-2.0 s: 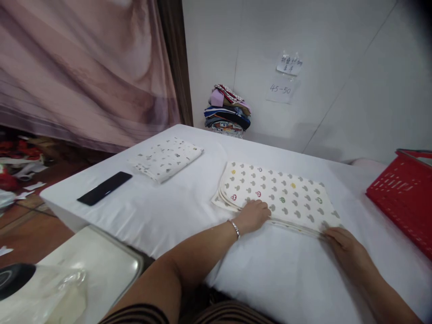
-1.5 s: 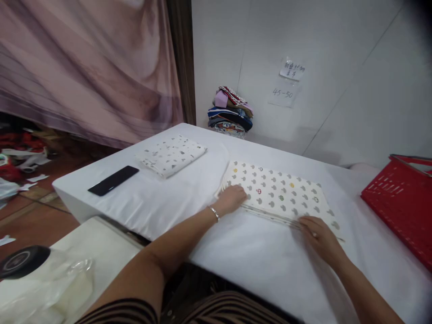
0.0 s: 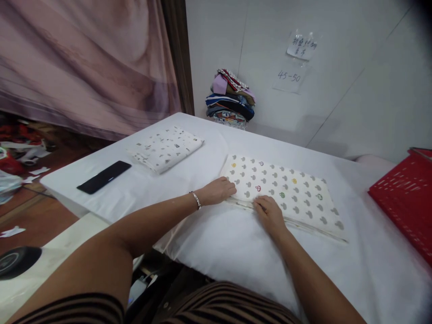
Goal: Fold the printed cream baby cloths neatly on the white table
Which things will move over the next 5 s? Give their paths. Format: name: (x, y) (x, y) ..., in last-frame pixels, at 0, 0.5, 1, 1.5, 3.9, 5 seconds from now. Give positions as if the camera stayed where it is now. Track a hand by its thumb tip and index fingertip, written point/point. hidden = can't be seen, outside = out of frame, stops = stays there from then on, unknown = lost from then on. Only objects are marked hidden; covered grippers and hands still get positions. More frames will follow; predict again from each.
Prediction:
cream mushroom-print baby cloth: (280, 191) (279, 191) (279, 192) (277, 190) (267, 192) (267, 187)
left hand: (230, 192)/(232, 196) (233, 195)/(233, 199) (231, 198)/(229, 200) (228, 201)/(230, 202) (237, 151)/(230, 153) (243, 167)/(240, 158)
right hand: (255, 203)/(252, 204) (255, 202)/(252, 205) (250, 207)/(244, 202) (245, 206)/(239, 204) (319, 174)/(321, 177) (299, 183)/(300, 177)

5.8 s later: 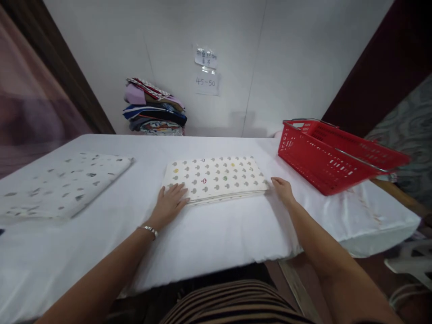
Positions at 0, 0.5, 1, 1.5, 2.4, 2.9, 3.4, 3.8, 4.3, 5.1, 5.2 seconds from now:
left hand: (186, 198)/(187, 189) (189, 204)/(190, 197) (187, 204)/(188, 201) (202, 200)/(204, 200) (198, 199)/(206, 194) (198, 199)/(205, 197) (197, 202)/(203, 201) (196, 204)/(204, 200) (197, 204)/(202, 202) (185, 206)/(187, 206) (185, 206)/(187, 207)
right hand: (271, 178)/(268, 179) (268, 185)/(270, 192) (268, 187)/(270, 191) (248, 194)/(243, 192) (231, 197)/(227, 194) (224, 196)/(221, 194) (226, 198)/(221, 197) (239, 195)/(232, 193) (255, 194)/(250, 193) (265, 194)/(261, 190) (265, 195)/(261, 191)

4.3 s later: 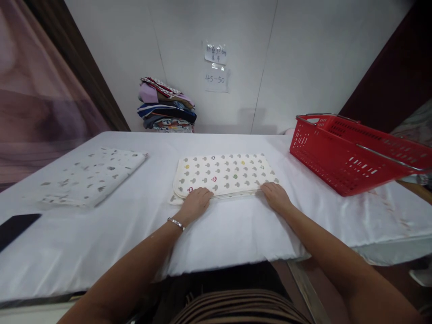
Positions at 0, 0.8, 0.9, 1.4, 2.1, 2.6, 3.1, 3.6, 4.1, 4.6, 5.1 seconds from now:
left hand: (207, 199)/(212, 197) (195, 200)/(197, 200) (196, 200)/(197, 201) (184, 201)/(191, 194) (182, 201)/(189, 197) (185, 199)/(189, 200) stops
right hand: (266, 191)/(260, 190) (276, 192)/(272, 188) (276, 192)/(272, 188) (261, 195)/(255, 190) (205, 201)/(203, 200) (197, 200)/(196, 201) stops

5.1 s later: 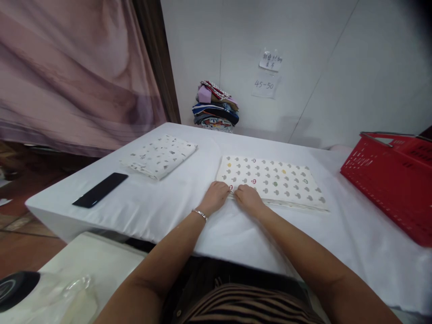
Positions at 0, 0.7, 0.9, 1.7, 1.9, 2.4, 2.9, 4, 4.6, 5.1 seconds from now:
cream mushroom-print baby cloth: (269, 181) (269, 181) (269, 181) (267, 179) (267, 178) (264, 178) (262, 177) (270, 183) (266, 181) (260, 182)
left hand: (228, 191)/(231, 193) (226, 194)/(230, 195) (226, 192)/(231, 193) (225, 194)/(230, 195) (229, 195)/(233, 194) (231, 194)/(232, 195) (230, 194)/(232, 194) (228, 190)/(224, 196) (233, 180)/(229, 172) (246, 164)/(240, 157)
right hand: (236, 194)/(237, 198) (235, 193)/(237, 197) (235, 194)/(236, 196) (236, 198)/(232, 194) (235, 197)/(232, 194) (289, 202)/(284, 196) (324, 201)/(323, 207) (323, 206)/(327, 211) (295, 192)/(295, 184) (276, 167)/(279, 162)

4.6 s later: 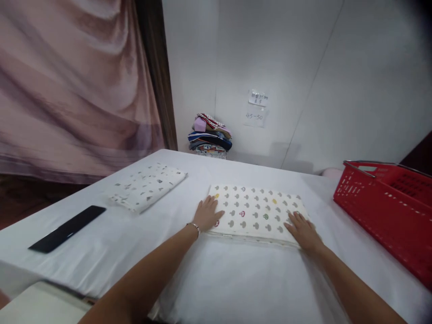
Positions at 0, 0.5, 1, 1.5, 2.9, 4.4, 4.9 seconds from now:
left hand: (222, 211)/(219, 203) (237, 193)/(231, 184) (235, 193)/(230, 184) (235, 191)/(229, 183) (218, 200)/(214, 190) (206, 218)/(204, 216) (211, 209)/(205, 211)
right hand: (289, 225)/(289, 215) (268, 196)/(271, 190) (278, 196)/(282, 190) (281, 198)/(286, 193) (244, 198)/(246, 190) (221, 233)/(222, 217) (220, 237)/(221, 219)

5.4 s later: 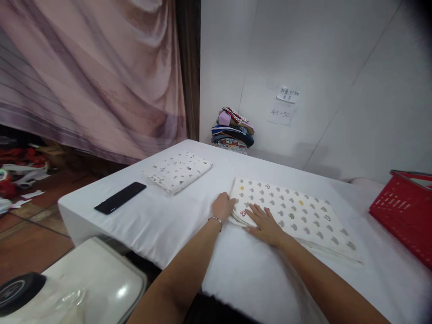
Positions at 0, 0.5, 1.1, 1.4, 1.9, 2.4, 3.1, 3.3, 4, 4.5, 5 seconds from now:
cream mushroom-print baby cloth: (289, 214) (289, 214) (286, 211) (284, 208) (281, 211) (281, 206) (284, 208) (279, 207) (283, 208) (283, 207) (277, 206)
right hand: (246, 228)/(245, 210) (247, 227)/(246, 210) (236, 191)/(236, 184) (241, 178)/(239, 178) (233, 177)/(238, 181) (230, 174)/(237, 180) (233, 171)/(236, 176) (233, 178)/(234, 176) (232, 207)/(232, 199) (241, 210)/(241, 205) (280, 213)/(283, 204)

